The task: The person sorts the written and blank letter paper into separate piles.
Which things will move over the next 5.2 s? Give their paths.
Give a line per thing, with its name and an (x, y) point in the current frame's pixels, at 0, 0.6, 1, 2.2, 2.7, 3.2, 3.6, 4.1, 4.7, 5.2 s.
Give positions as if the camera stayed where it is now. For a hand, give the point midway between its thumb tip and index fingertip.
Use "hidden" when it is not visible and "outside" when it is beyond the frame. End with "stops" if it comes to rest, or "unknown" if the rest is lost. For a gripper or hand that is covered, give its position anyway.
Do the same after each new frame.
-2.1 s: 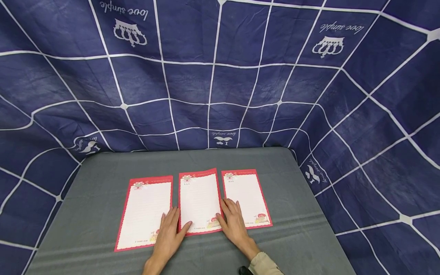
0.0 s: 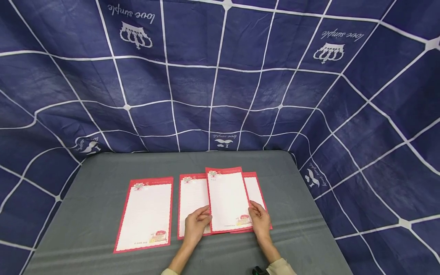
red-bordered letter paper with writing: (228, 199) (245, 200) (249, 200) (245, 202) stops
left hand: (208, 214) (226, 213) (230, 213) (228, 214) (229, 220) (228, 219) (222, 215) (201, 218) (182, 220) (181, 222)
right hand: (248, 208) (267, 209) (271, 209) (266, 210) (265, 212) (265, 211) (259, 211) (229, 212) (217, 216) (217, 216)

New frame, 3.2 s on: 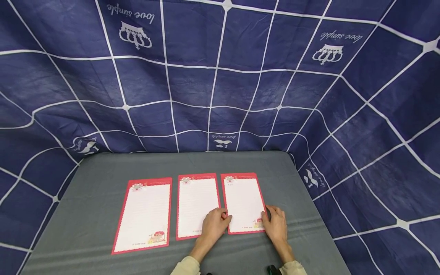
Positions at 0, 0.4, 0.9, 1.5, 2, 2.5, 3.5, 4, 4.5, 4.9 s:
left hand: (227, 220) (221, 215) (200, 218) (181, 221) (179, 223) (180, 224) (180, 224) (178, 219) stops
right hand: (264, 212) (258, 211) (228, 212) (216, 216) (216, 216) (215, 218) (215, 217) (217, 213) stops

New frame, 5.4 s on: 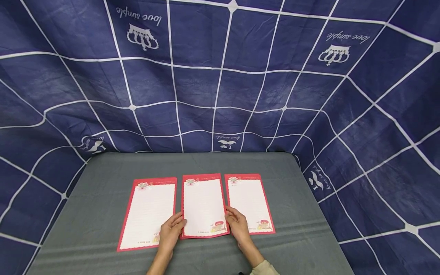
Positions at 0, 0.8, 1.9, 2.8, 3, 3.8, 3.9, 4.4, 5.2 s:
blank red-bordered letter paper: (205, 205) (203, 207) (172, 212) (159, 216) (158, 216) (151, 217) stops
left hand: (179, 219) (176, 221) (141, 229) (126, 233) (124, 233) (115, 234) (114, 235) (114, 236) (112, 238)
right hand: (223, 214) (222, 214) (192, 219) (177, 225) (176, 225) (169, 225) stops

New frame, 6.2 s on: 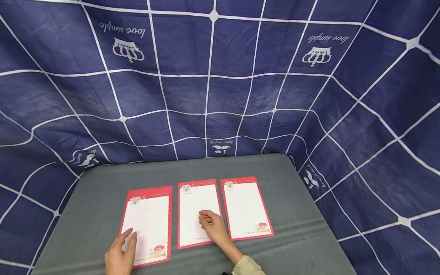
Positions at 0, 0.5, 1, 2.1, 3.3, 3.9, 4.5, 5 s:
left hand: (126, 235) (157, 230) (177, 233) (180, 236) (180, 232) (177, 230) (177, 233) (181, 233)
right hand: (195, 218) (205, 217) (211, 221) (217, 222) (217, 219) (218, 218) (219, 218) (224, 218)

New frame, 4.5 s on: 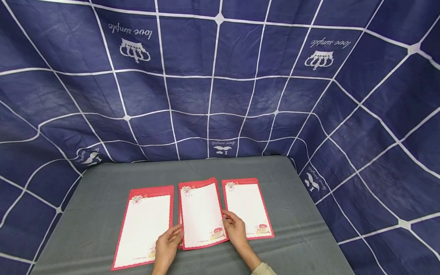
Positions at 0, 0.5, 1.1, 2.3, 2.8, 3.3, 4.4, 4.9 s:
red-bordered letter paper with writing: (203, 213) (207, 213) (216, 212) (239, 211) (245, 209) stops
left hand: (179, 231) (182, 232) (191, 230) (218, 226) (226, 224) (227, 224) stops
right hand: (220, 218) (225, 218) (236, 218) (260, 217) (267, 216) stops

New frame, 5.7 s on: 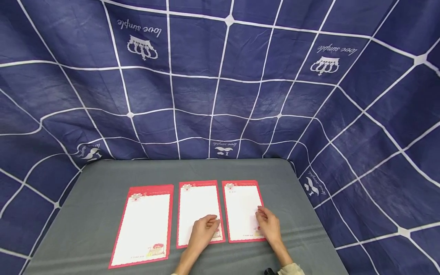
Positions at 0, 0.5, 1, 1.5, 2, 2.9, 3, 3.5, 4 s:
left hand: (215, 221) (189, 222) (177, 226) (177, 229) stops
right hand: (256, 213) (236, 213) (221, 218) (219, 220) (218, 221) (216, 224) (216, 224) (216, 224) (216, 221)

